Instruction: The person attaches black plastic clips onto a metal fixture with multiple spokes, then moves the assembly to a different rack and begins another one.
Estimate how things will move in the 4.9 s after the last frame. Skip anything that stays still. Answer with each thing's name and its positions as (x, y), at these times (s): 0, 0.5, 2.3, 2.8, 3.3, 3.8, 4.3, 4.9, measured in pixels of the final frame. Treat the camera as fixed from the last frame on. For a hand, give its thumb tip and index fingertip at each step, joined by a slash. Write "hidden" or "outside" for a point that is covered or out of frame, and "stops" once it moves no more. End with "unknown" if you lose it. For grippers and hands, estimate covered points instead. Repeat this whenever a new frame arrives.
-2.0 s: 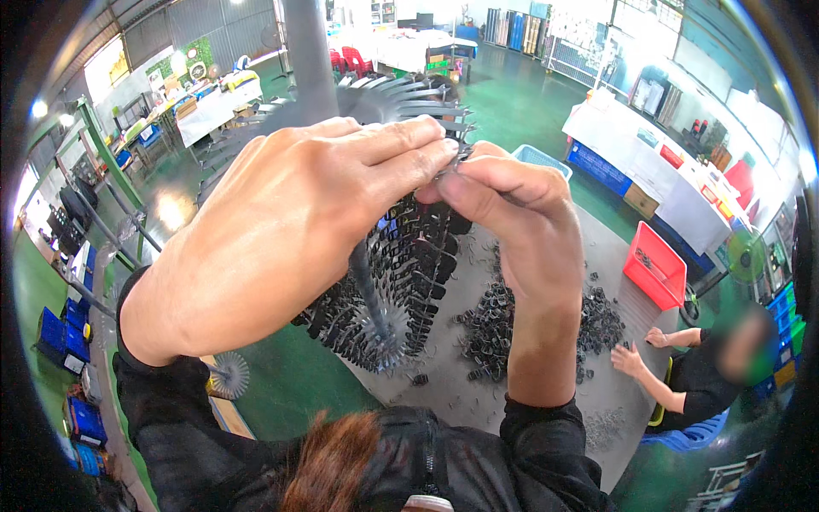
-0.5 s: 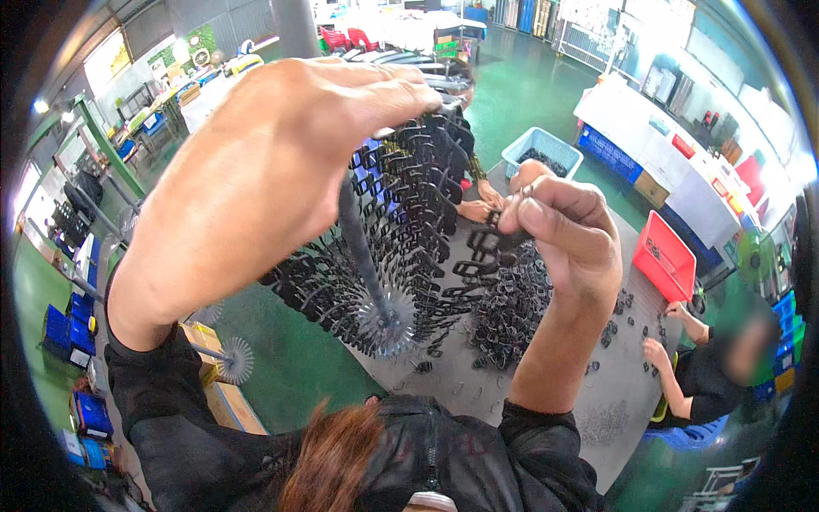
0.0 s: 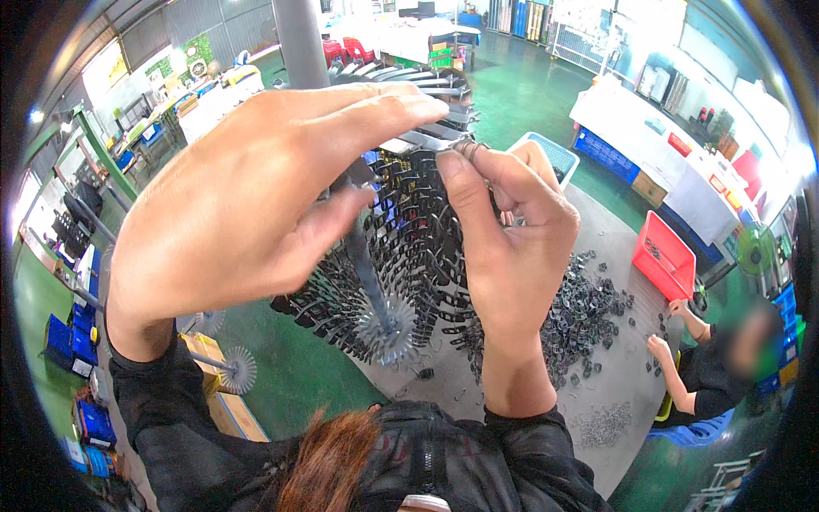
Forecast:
spoked metal rack with gray pole: (357, 246) (362, 272) hidden (364, 239) (355, 234) (349, 261) (347, 246) (363, 269)
bunch of black clip chains: (458, 262) (458, 258) (584, 303) (643, 283) hidden hidden hidden hidden
bunch of black clip chains: hidden hidden hidden hidden hidden (432, 239) (478, 277) (458, 256)
left hand: (326, 164)/(428, 116) (358, 158)/(454, 133) unknown
right hand: (445, 165)/(458, 155) (484, 183)/(476, 194) (656, 243)/(657, 243) (681, 228)/(686, 231) (536, 180)/(535, 161) (430, 157)/(417, 166) (498, 191)/(491, 185) (473, 162)/(458, 173)

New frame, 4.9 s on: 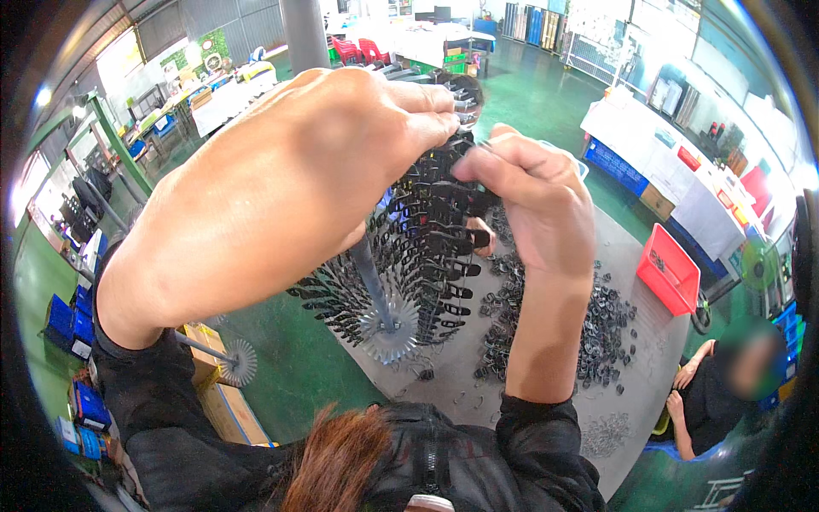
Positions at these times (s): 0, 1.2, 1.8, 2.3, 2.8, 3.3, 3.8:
spoked metal rack with gray pole: (362, 256) (377, 240) (337, 232) (372, 292) (364, 272) (347, 247) (353, 269)
bunch of black clip chains: (454, 250) (467, 241) (532, 231) hidden hidden hidden hidden
bunch of black clip chains: hidden hidden hidden (453, 256) (448, 266) (461, 275) (444, 266)
left hand: (348, 152)/(434, 116) (356, 131)/(449, 106) (268, 133)/(351, 98) (376, 183)/(481, 135) (376, 156)/(464, 130) (341, 173)/(420, 126) (338, 172)/(420, 136)
right hand: (471, 160)/(458, 170) (483, 148)/(474, 162) (557, 172)/(570, 176) (461, 175)/(465, 170) (474, 196)/(455, 214) (452, 163)/(449, 142) (450, 171)/(445, 173)

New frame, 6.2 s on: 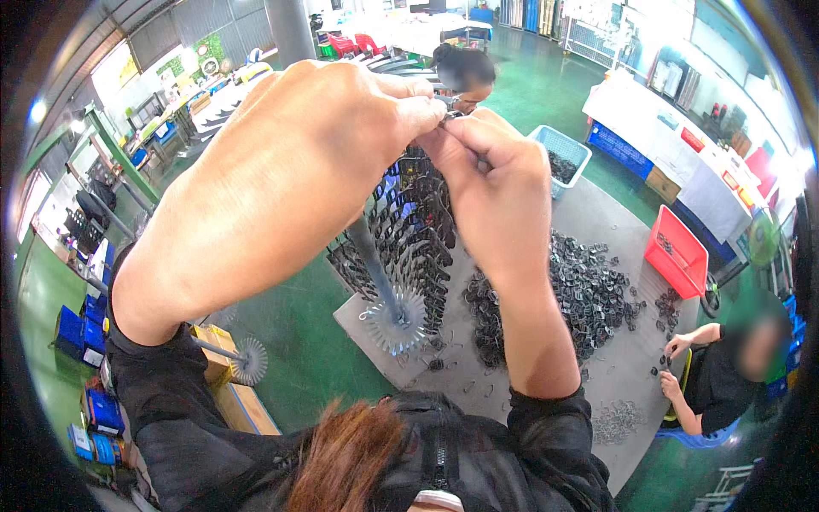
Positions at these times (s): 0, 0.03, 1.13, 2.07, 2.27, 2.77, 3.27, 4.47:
spoked metal rack with gray pole: (361, 239) (361, 239) (364, 239) (364, 253) (368, 248) (365, 238) (364, 231) (327, 235)
bunch of black clip chains: (443, 224) (446, 223) (455, 240) (472, 257) (467, 248) (583, 282) hidden hidden
right hand: (432, 137)/(432, 133) (438, 137)/(433, 138) (442, 143)/(439, 145) (443, 144)/(459, 156) (490, 162)/(485, 171) (618, 234)/(623, 252) (592, 237)/(599, 237) (427, 152)/(426, 147)

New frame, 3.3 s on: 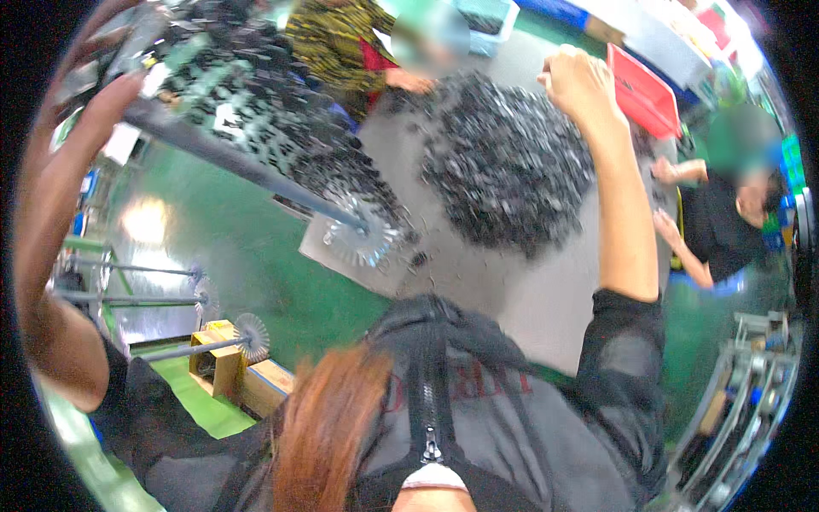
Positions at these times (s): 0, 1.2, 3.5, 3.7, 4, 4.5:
spoked metal rack with gray pole: (230, 159) (147, 194) hidden (229, 166) (201, 131) (179, 193)
bunch of black clip chains: hidden (312, 138) (628, 114) (615, 118) hidden hidden
left hand: (105, 88)/(154, 14) (113, 130)/(154, 17) unknown
right hand: (542, 76)/(551, 76) (237, 23)/(240, 20) (661, 53)/(667, 60) (630, 80)/(639, 84) (564, 62)/(567, 57) (229, 21)/(233, 1)

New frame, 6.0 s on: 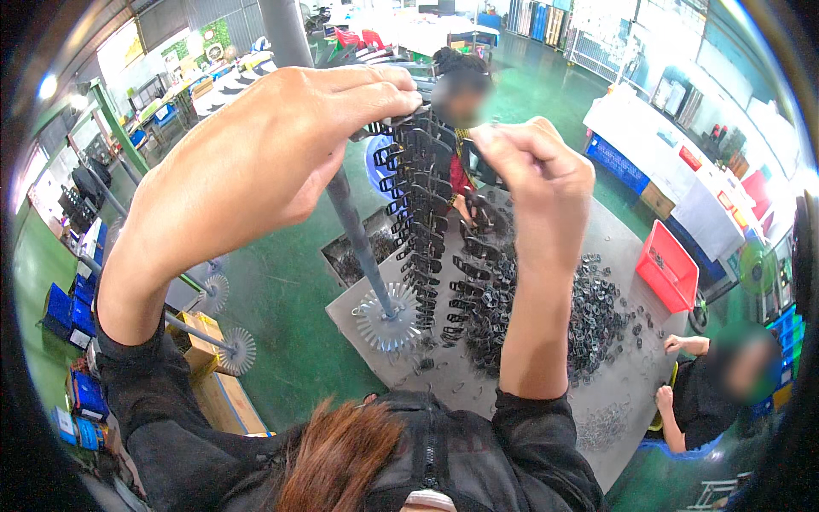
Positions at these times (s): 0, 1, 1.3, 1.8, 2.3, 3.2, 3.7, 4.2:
spoked metal rack with gray pole: (348, 215) (379, 230) (357, 224) (364, 225) (361, 211) (375, 222) (368, 219) (361, 216)
bunch of black clip chains: (473, 256) (504, 263) hidden hidden hidden hidden hidden hidden
bunch of black clip chains: hidden hidden hidden (444, 219) (465, 225) (484, 253) (502, 241) (573, 238)
left hand: (324, 136)/(411, 96) (301, 121)/(369, 76) (285, 128)/(353, 66) (348, 122)/(426, 91) (343, 129)/(426, 91) (363, 129)/(433, 89) unknown
right hand: (477, 134)/(480, 136) (546, 180)/(553, 186) (530, 208)/(542, 204) (437, 128)/(432, 126) (456, 137)/(456, 135) (461, 133)/(462, 134) (531, 140)/(514, 140) (598, 206)/(612, 208)

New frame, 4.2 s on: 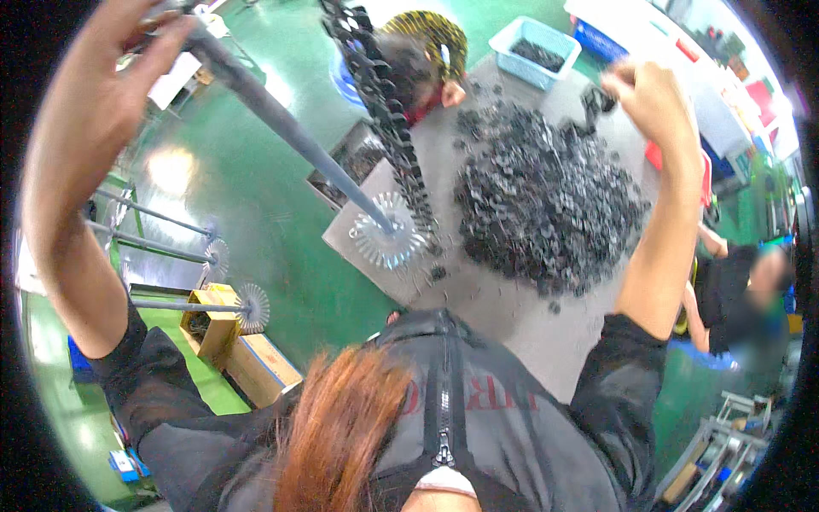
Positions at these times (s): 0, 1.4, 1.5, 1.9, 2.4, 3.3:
spoked metal rack with gray pole: (282, 122) (265, 127) (270, 139) (281, 149) (283, 136) (300, 134)
bunch of black clip chains: hidden (444, 120) (442, 131) (469, 147) (463, 143) (581, 116)
left hand: (163, 37)/outside (233, 36)/outside (244, 37)/outside (240, 18)/outside (236, 31)/outside (180, 32)/outside
right hand: (612, 79)/(629, 83) outside outside outside/(481, 17) outside (622, 25)/(621, 25)

